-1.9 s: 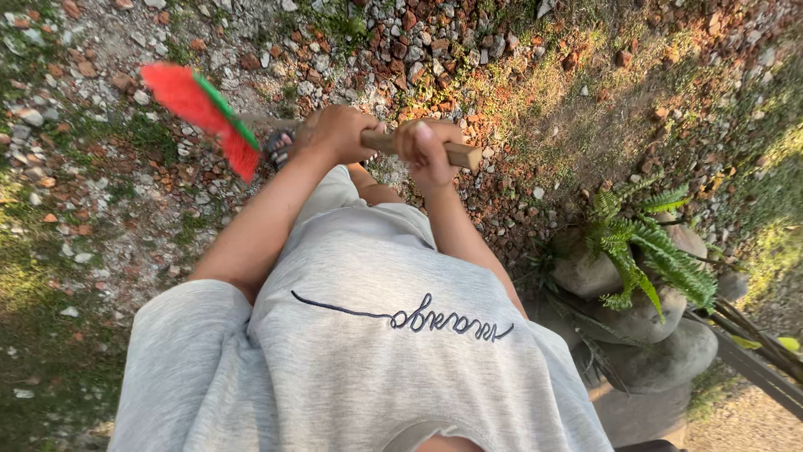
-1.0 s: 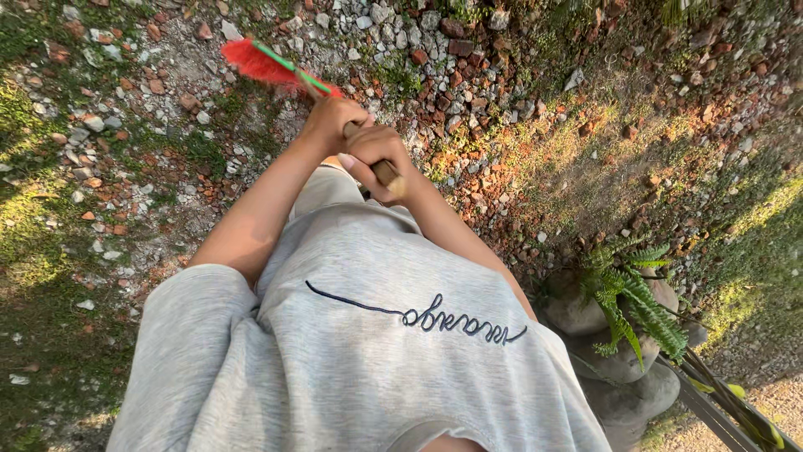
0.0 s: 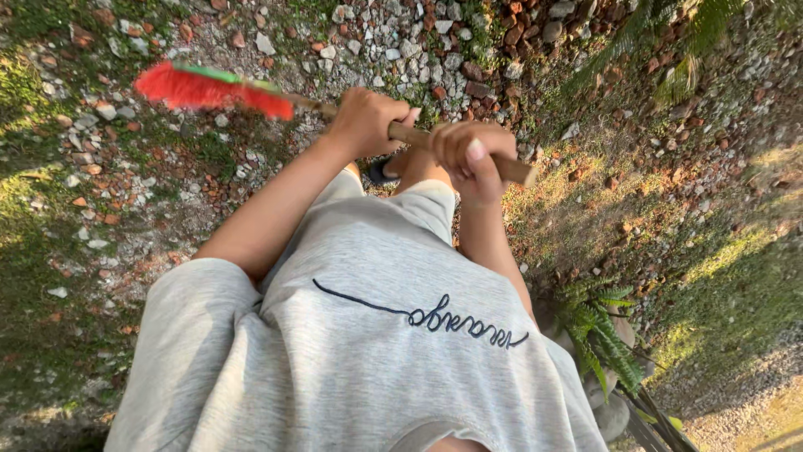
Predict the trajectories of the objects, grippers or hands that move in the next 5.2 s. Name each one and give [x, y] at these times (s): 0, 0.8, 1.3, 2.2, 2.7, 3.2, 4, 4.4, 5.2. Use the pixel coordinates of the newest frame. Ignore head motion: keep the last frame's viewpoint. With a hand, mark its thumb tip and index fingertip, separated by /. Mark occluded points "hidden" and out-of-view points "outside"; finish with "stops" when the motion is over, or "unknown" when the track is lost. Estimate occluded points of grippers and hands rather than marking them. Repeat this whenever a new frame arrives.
red and green broom with wooden handle: [314, 107] outside outside outside outside outside outside outside outside
left hand: [413, 120]/[395, 129] outside outside outside outside outside outside outside outside
right hand: [469, 151]/[466, 176] outside outside outside outside outside outside outside outside

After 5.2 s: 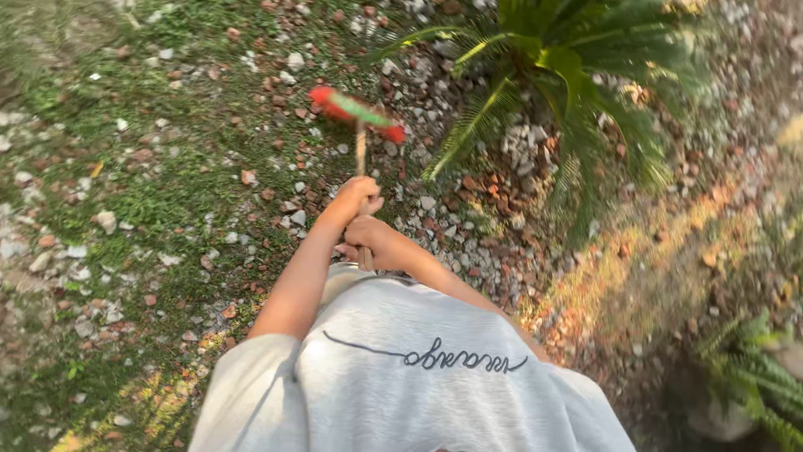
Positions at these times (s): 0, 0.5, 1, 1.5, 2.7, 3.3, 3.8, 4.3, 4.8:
red and green broom with wooden handle: [361, 163] [367, 159] [381, 150] [346, 206] [378, 245] [496, 241] [447, 256] [537, 274] [496, 270]
left hand: [380, 203]/[367, 201] [411, 190]/[393, 199] [401, 197]/[391, 194] [395, 229]/[385, 226] [426, 241]/[408, 251] [491, 258]/[476, 257] [480, 258]/[468, 261] [531, 287]/[516, 286] [519, 280]/[502, 284]
right hand: [345, 252]/[363, 247] [393, 236]/[421, 240] [382, 223]/[398, 225] [402, 221]/[405, 233] [457, 287]/[463, 288] [464, 298]/[488, 305] [526, 312]/[542, 318] [499, 331]/[516, 335] [551, 349]/[571, 357]

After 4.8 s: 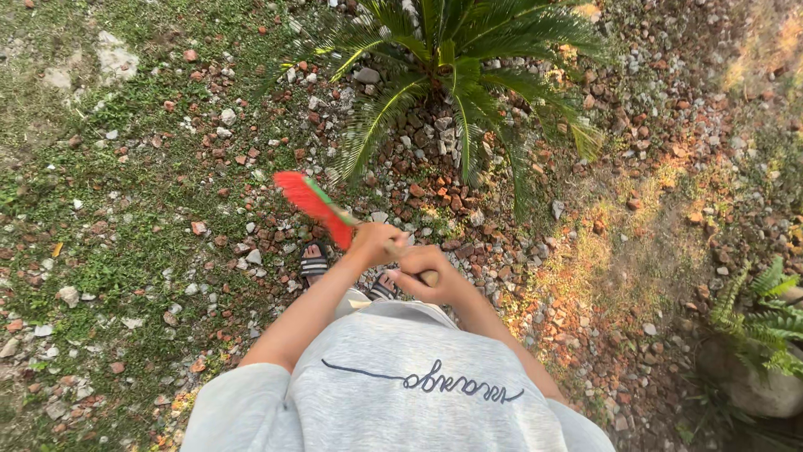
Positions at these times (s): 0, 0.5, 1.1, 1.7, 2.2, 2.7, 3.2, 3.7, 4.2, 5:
red and green broom with wooden handle: [353, 222] [399, 216] [355, 212] [348, 213] [359, 214] [392, 223] [284, 219] [302, 230] [248, 317] [190, 265]
left hand: [407, 239]/[393, 247] [417, 245]/[406, 248] [414, 233]/[400, 238] [381, 237]/[373, 240] [411, 239]/[398, 242] [410, 248]/[398, 253] [342, 235]/[338, 236] [338, 239]/[330, 247] [313, 289]/[307, 287] [257, 263]/[250, 263]
right hand: [393, 277]/[419, 282] [370, 278]/[390, 277] [409, 259]/[429, 266] [361, 267]/[379, 269] [404, 265]/[424, 271] [367, 278]/[388, 280] [367, 261]/[376, 266] [325, 298]/[335, 289] [308, 291]/[322, 291] [210, 278]/[233, 273]

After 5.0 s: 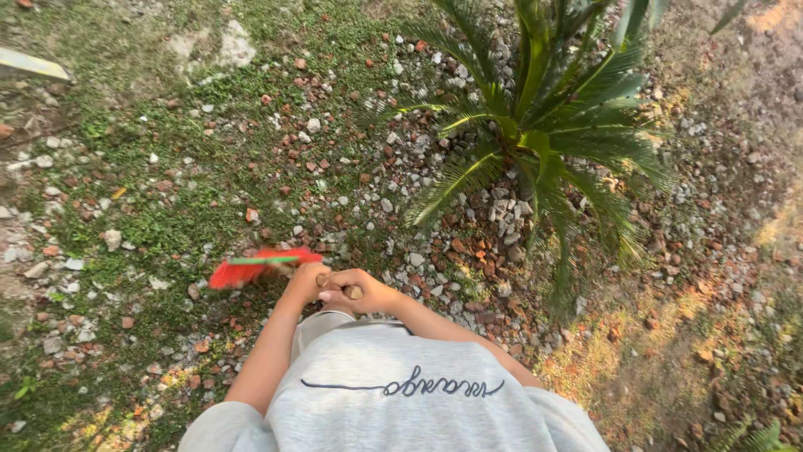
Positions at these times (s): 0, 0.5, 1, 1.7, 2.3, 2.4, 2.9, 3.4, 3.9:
red and green broom with wooden handle: [290, 271] [313, 219] [296, 253] [323, 174] [250, 226] [253, 201] [240, 213] [176, 205] [154, 285]
left hand: [332, 282]/[326, 280] [366, 240]/[353, 243] [332, 275]/[328, 271] [357, 211]/[341, 213] [316, 245]/[304, 252] [317, 221]/[304, 232] [295, 248]/[291, 245] [253, 219]/[239, 230] [231, 292]/[216, 301]
right hand: [325, 296]/[342, 297] [361, 259]/[376, 267] [309, 284]/[316, 283] [315, 261]/[341, 256] [296, 251]/[308, 256] [287, 250]/[305, 252] [248, 268]/[262, 260] [199, 261]/[212, 252] [168, 327]/[189, 314]

